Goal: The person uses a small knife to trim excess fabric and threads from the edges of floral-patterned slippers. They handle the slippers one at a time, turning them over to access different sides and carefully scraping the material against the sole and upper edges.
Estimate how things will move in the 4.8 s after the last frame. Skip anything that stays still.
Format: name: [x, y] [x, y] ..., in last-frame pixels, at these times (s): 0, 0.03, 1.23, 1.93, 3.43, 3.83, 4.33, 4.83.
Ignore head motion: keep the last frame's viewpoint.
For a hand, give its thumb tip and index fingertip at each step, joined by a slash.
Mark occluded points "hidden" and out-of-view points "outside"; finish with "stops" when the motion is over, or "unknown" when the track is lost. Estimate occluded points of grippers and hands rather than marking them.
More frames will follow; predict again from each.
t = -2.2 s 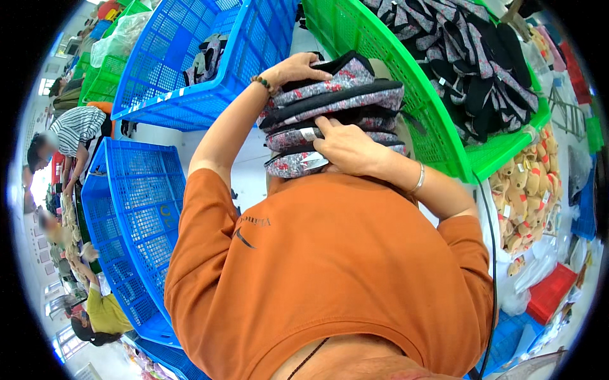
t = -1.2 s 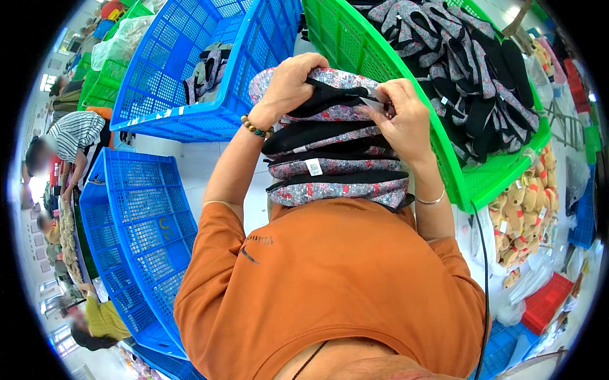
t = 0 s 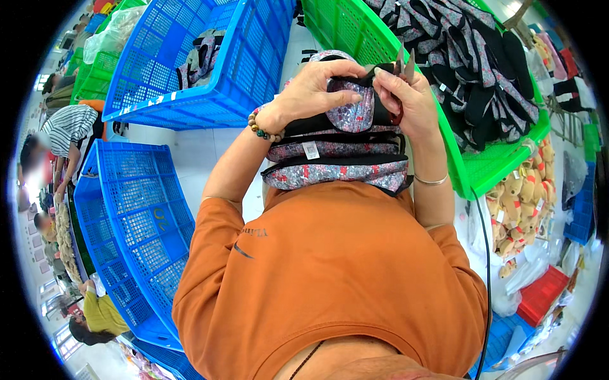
small metal thread snips: [403, 72] [403, 73] [389, 88] [391, 88] [386, 97] [408, 86] [423, 74] [411, 99]
floral slipper with black sole: [344, 93] [345, 94] [351, 100] [353, 101] [345, 96] [338, 97] [338, 95] [329, 90]
left hand: [358, 101]/[363, 75] [359, 99]/[363, 76] [373, 70]/[372, 75] [377, 71]/[370, 75] [352, 114]/[352, 93] [361, 119]/[359, 102] [359, 116]/[356, 96] [370, 110]/[373, 94]
right hand: [383, 73]/[378, 84] [382, 74]/[377, 85] [381, 100]/[409, 98] [384, 98]/[412, 99] [367, 108]/[368, 97] [384, 95]/[385, 94] [398, 81]/[395, 86] [377, 99]/[391, 92]

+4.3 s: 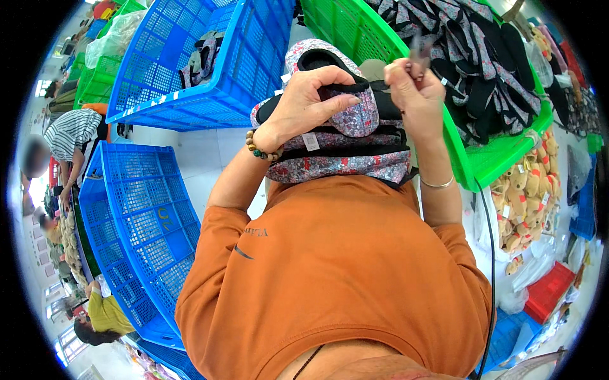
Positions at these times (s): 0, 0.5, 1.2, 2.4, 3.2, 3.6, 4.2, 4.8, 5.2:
small metal thread snips: [419, 61] [408, 86] [389, 110] [358, 93] [361, 107] [362, 119] [359, 115] [348, 100] [341, 103]
floral slipper with black sole: [335, 85] [326, 80] [319, 78] [286, 175] [291, 175] [289, 174] [288, 175] [288, 180] [282, 177]
left hand: [357, 105]/[353, 86] [368, 99]/[370, 83] [350, 93]/[365, 75] [317, 112]/[327, 112] [328, 114]/[336, 114] [329, 115]/[335, 115] [326, 115]/[334, 113] [305, 151]/[314, 136] [294, 134]/[304, 130]
right hand: [393, 68]/[391, 73] [373, 87]/[388, 80] [373, 116]/[384, 101] [337, 117]/[344, 99] [355, 121]/[375, 113] [358, 129]/[384, 126] [350, 125]/[378, 127] [335, 112]/[350, 111] [328, 126]/[345, 106]

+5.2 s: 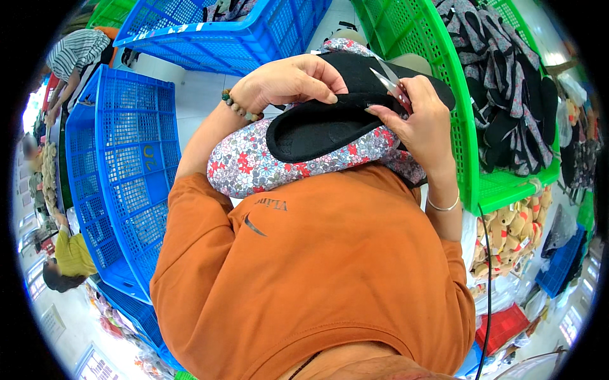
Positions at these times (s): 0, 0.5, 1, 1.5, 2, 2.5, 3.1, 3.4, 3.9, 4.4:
small metal thread snips: [396, 89] [374, 104] [371, 103] [369, 100] [369, 102] [389, 89] [398, 94] [418, 77] [424, 59] [402, 97]
floral slipper with black sole: [304, 144] [303, 145] [301, 145] [300, 143] [300, 142] [300, 143] [304, 145] [322, 123] [355, 37] [358, 42]
left hand: [331, 102]/[342, 102] [333, 100]/[347, 99] [333, 98]/[346, 99] [332, 98]/[345, 97] [333, 95]/[346, 94] [332, 97]/[346, 96] [334, 66]/[333, 76] [323, 101]/[327, 82] [363, 47]/[353, 35] [358, 34]/[375, 20]
right hand: [374, 107]/[398, 94] [372, 115]/[396, 107] [371, 113]/[392, 107] [366, 110]/[387, 105] [369, 111]/[389, 107] [376, 101]/[394, 95] [374, 101]/[386, 106] [390, 79]/[405, 96] [397, 55]/[413, 67] [392, 95]/[401, 88]

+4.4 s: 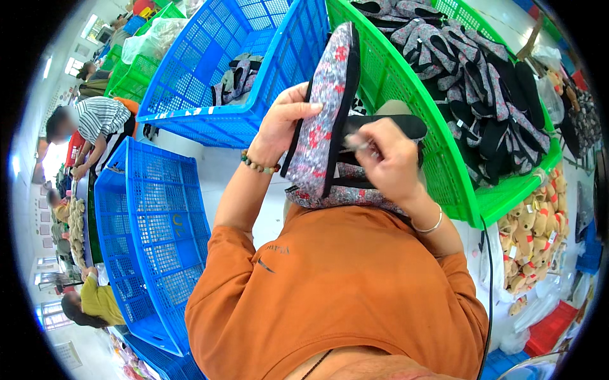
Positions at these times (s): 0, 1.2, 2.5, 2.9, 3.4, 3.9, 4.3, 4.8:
small metal thread snips: [365, 145] [375, 107] [369, 94] [404, 86] [415, 89] [430, 109] [432, 112] [406, 95]
floral slipper with black sole: [324, 112] [296, 130] [312, 133] [270, 111] [239, 59] hidden hidden hidden
floral slipper with black sole: [366, 126] [366, 126] [366, 126] [366, 126] [366, 126] [357, 138] [377, 135] [377, 113]
left hand: [321, 106]/[332, 89] [290, 126]/[302, 115] [317, 123]/[319, 119] [246, 107]/[271, 93] [225, 58]/[222, 51] [346, 138]/[337, 123] [348, 154]/[350, 113] [371, 116]/[378, 105]
right hand: [358, 146]/[361, 139] [366, 111]/[374, 117] [370, 100]/[368, 103] [408, 94]/[389, 106] [418, 96]/[401, 107] [419, 104]/[425, 115] [422, 122]/[422, 123] [397, 102]/[389, 103]

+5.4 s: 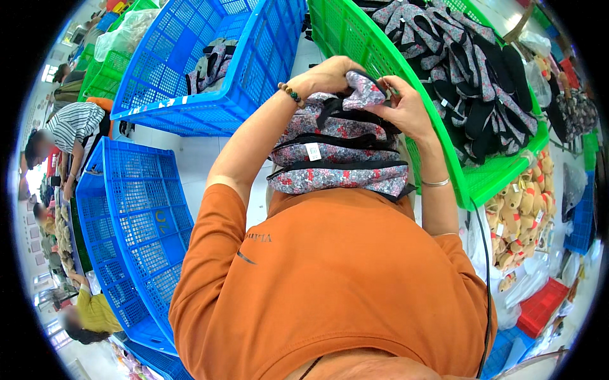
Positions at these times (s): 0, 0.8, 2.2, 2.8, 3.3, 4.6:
small metal thread snips: [391, 91] [386, 97] [349, 112] [374, 100] [370, 128] [375, 124]
floral slipper with black sole: [362, 92] [360, 88] [351, 106] [339, 118] [338, 122] [345, 143]
left hand: [349, 85]/[363, 78] [350, 92]/[353, 84] [336, 131]/[333, 118] [334, 119]/[336, 118] [357, 120]/[362, 118] [356, 98]/[363, 93]
right hand: [364, 105]/[379, 90] [371, 107]/[367, 105] [343, 124]/[340, 113] [358, 118]/[356, 108] [356, 143]/[372, 138] [368, 134]/[386, 124]

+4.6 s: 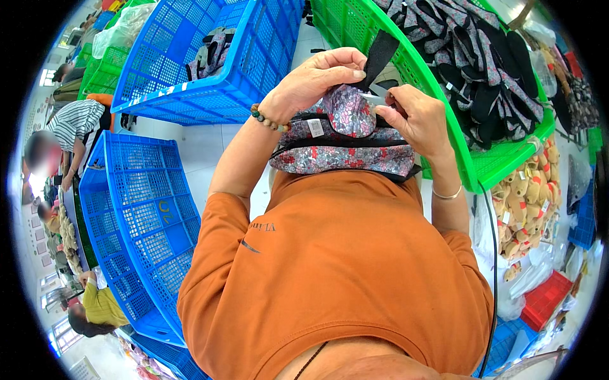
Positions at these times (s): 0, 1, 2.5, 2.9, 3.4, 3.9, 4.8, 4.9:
small metal thread snips: [381, 101] [380, 104] [382, 120] [381, 118] [378, 112] [366, 104] [381, 89] [380, 94]
floral slipper with black sole: [350, 104] [352, 112] [350, 105] [349, 103] [348, 102] [346, 101] [289, 89] [282, 114]
left hand: [360, 74]/[367, 70] [355, 95]/[358, 79] [348, 100]/[355, 100] [347, 122]/[350, 113] [347, 93]/[346, 97] [344, 89]/[351, 87] [340, 116]/[339, 112] [342, 106]/[339, 98]
right hand: [374, 111]/[392, 102] [369, 112]/[389, 102] [378, 132]/[397, 125] [378, 129]/[393, 123] [375, 126]/[391, 119] [351, 129]/[363, 105] [359, 99]/[372, 91] [359, 101]/[369, 96]

